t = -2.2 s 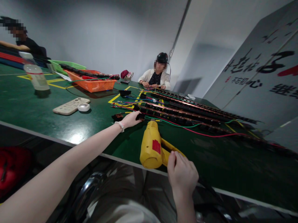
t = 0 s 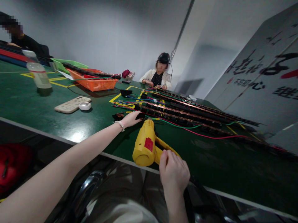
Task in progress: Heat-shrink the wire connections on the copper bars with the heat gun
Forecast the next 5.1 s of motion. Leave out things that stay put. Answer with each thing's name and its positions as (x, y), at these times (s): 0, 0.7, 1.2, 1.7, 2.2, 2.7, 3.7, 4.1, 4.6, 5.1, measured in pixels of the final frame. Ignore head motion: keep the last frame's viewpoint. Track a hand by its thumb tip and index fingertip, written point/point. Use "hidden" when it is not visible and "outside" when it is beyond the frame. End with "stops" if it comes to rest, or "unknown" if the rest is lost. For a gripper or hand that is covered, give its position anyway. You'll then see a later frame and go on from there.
yellow heat gun: (148, 146) (150, 148) (167, 148) (168, 147) (166, 145) (152, 144) (167, 146) (170, 146) (158, 145) (143, 144)
right hand: (165, 151)/(165, 159) (170, 150)/(168, 154) (187, 154)/(184, 158) (185, 155)/(185, 152) (158, 157)/(174, 143) (141, 157)/(160, 141) (161, 162)/(174, 144) (160, 158)/(179, 148) (147, 157)/(166, 146) (131, 161)/(151, 143)

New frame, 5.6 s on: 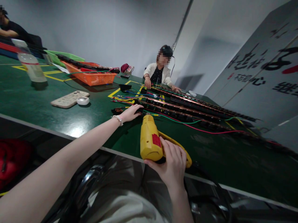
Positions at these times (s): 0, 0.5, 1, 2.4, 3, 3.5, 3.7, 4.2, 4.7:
yellow heat gun: (153, 140) (168, 141) (160, 141) (170, 142) (159, 139) (149, 139) (151, 139) (167, 141) (170, 141)
right hand: (144, 159)/(161, 138) (158, 157)/(176, 141) (148, 155)/(167, 142) (161, 158)/(178, 142) (148, 155)/(166, 140) (139, 157)/(157, 138) (143, 157)/(159, 138) (160, 157)/(176, 141) (159, 154)/(178, 142)

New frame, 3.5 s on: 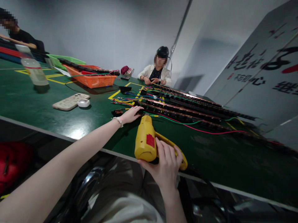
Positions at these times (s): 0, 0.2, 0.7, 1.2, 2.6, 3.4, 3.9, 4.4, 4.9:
yellow heat gun: (149, 140) (151, 141) (167, 142) (170, 142) (164, 142) (160, 142) (143, 142) (149, 143) (166, 144)
right hand: (139, 158)/(157, 140) (143, 159)/(158, 140) (160, 158)/(176, 142) (159, 155)/(178, 144) (155, 160)/(172, 143) (149, 155)/(169, 143) (129, 161)/(151, 141) (138, 164)/(157, 142) (156, 161)/(174, 145)

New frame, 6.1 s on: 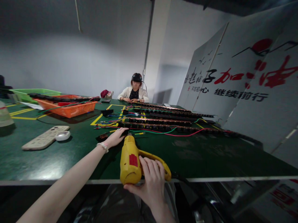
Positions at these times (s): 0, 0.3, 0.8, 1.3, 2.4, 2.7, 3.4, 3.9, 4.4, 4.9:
yellow heat gun: (133, 161) (136, 160) (144, 160) (156, 157) (136, 160) (135, 161) (154, 157) (157, 156) (138, 159) (137, 160)
right hand: (123, 187)/(140, 158) (128, 185)/(143, 157) (139, 184)/(150, 156) (154, 178)/(162, 155) (129, 185)/(143, 157) (129, 187)/(142, 157) (152, 179)/(161, 156) (151, 176)/(164, 156) (130, 182)/(145, 157) (131, 186)/(144, 157)

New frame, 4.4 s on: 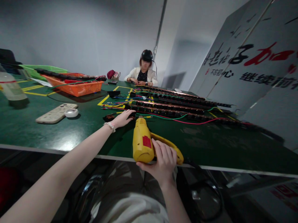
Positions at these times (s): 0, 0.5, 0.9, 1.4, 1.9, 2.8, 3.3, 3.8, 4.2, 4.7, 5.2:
yellow heat gun: (145, 142) (145, 142) (156, 141) (165, 141) (166, 141) (166, 141) (158, 141) (139, 139) (138, 139) (147, 140) (159, 141)
black connector with wires: (132, 115) (132, 115) (132, 115) (123, 106) (99, 104) stops
black connector with wires: (109, 118) (109, 118) (109, 118) (109, 118) (109, 118) (125, 115) (130, 117) stops
left hand: (133, 118)/(136, 112) (132, 118)/(136, 112) (133, 118)/(136, 112) (126, 109)/(130, 102) (102, 107)/(101, 101) (128, 119)/(129, 114) (135, 121)/(136, 115) stops
right hand: (136, 162)/(153, 141) (138, 166)/(152, 141) (152, 161)/(164, 140) (161, 159)/(173, 140) (161, 159)/(174, 140) (159, 159)/(174, 141) (151, 156)/(166, 141) (130, 157)/(147, 138) (130, 157)/(146, 138) (140, 158)/(155, 139) (152, 158)/(167, 141)

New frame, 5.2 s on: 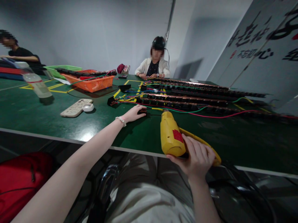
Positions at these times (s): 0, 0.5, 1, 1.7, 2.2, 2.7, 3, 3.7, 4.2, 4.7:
yellow heat gun: (174, 136) (173, 136) (156, 133) (150, 133) (159, 133) (170, 134) (171, 135) (153, 135) (148, 134) (153, 135)
right hand: (167, 153)/(183, 136) (164, 150)/(182, 137) (146, 149)/(165, 133) (142, 151)/(159, 133) (151, 151)/(168, 134) (161, 152)/(180, 136) (162, 150)/(181, 137) (140, 155)/(161, 134) (137, 155)/(156, 134) (143, 155)/(162, 134)

